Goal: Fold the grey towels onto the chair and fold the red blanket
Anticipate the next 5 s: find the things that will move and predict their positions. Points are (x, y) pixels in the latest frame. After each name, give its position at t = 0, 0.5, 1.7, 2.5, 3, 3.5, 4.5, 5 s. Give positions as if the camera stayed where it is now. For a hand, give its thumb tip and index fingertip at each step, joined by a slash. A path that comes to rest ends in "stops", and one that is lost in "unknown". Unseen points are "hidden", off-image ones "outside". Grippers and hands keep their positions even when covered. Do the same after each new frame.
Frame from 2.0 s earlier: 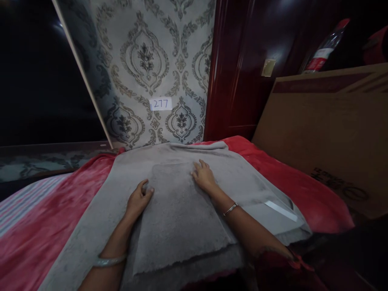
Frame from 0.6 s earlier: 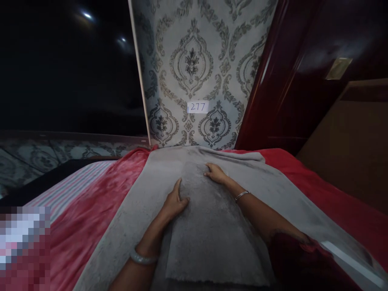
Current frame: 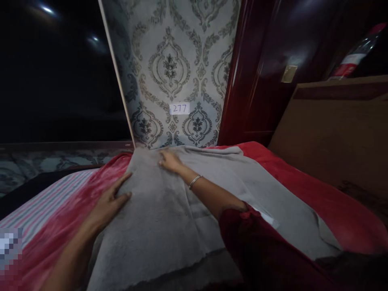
small grey towel with white tag: (182, 202) (190, 207) (190, 207) (186, 202) (192, 204) (176, 209) (172, 210) (165, 211)
left hand: (133, 193)/(133, 175) (128, 206)/(128, 194) (180, 176)/(178, 169) (179, 176)/(177, 169) (181, 179)/(180, 171) (168, 163)/(172, 171) (152, 180)/(150, 180) (142, 182)/(142, 182)
right hand: (161, 163)/(161, 155) (167, 195)/(167, 184) (230, 214)/(221, 198) (253, 200)/(251, 194) (254, 198)/(250, 196) (179, 206)/(173, 200) (136, 259)/(133, 224) (128, 274)/(120, 249)

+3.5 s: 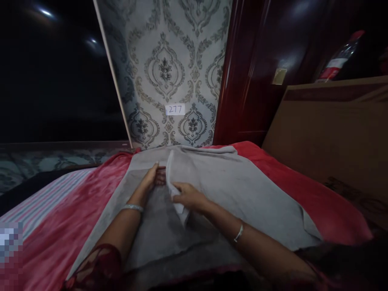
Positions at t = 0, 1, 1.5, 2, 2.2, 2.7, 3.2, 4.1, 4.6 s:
small grey towel with white tag: (170, 206) (166, 206) (160, 208) (157, 204) (160, 202) (157, 204) (157, 204) (157, 204) (157, 210)
left hand: (163, 162)/(167, 170) (148, 179)/(146, 179) (137, 181)/(138, 181) unknown
right hand: (171, 201)/(166, 196) (129, 251)/(127, 219) (122, 264)/(115, 242) (115, 272)/(111, 261) (138, 241)/(133, 227) (152, 242)/(148, 217) (155, 225)/(151, 205) (170, 189)/(171, 178) (175, 187)/(178, 174)

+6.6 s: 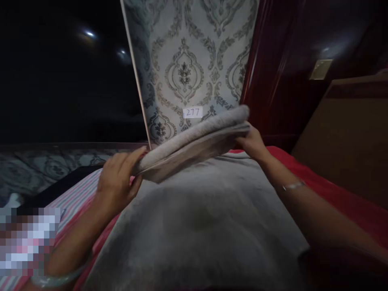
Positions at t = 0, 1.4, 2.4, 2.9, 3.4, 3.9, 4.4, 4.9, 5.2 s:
small grey towel with white tag: (193, 147) (217, 235) (214, 207) (201, 208) stops
right hand: (229, 140)/(229, 133) (254, 243)/(248, 239) (249, 179)/(243, 178) (225, 196)/(224, 193) (229, 204)/(225, 190) (221, 182)/(223, 175) (212, 176)/(212, 163) (202, 179)/(204, 171) (203, 179)/(204, 170)

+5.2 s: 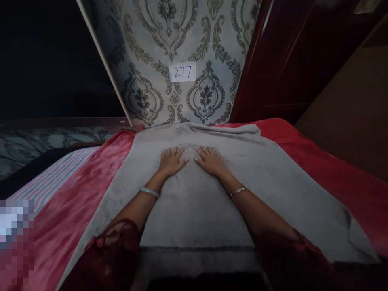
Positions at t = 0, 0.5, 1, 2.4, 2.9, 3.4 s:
left hand: (187, 159)/(182, 149) (184, 214)/(189, 191) (183, 216)/(187, 193) (156, 195)/(151, 182) (153, 189)/(151, 183) (153, 190)/(150, 179)
right hand: (195, 158)/(196, 149) (203, 211)/(199, 188) (205, 212)/(200, 190) (232, 191)/(227, 175) (230, 190)/(223, 184) (232, 192)/(218, 181)

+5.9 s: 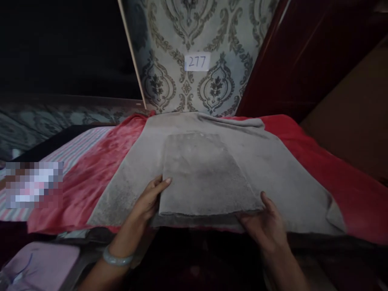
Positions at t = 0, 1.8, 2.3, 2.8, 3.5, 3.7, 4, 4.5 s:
small grey towel with white tag: (203, 174) hidden (209, 160) (194, 171) (197, 172) stops

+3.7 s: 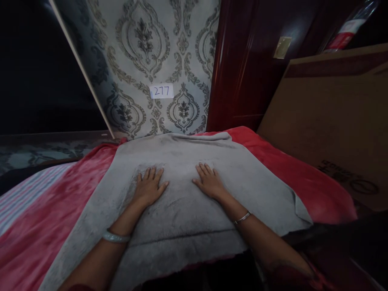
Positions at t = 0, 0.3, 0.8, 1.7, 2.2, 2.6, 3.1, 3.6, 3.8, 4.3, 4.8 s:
right hand: (193, 179)/(196, 167) (204, 180)/(206, 168) (179, 215)/(184, 192) (157, 181)/(159, 168) (201, 174)/(203, 164) (173, 197)/(173, 181) (203, 218)/(204, 198) (170, 197)/(168, 178) (145, 185)/(146, 171) (190, 172)/(192, 164) (139, 227)/(140, 203)

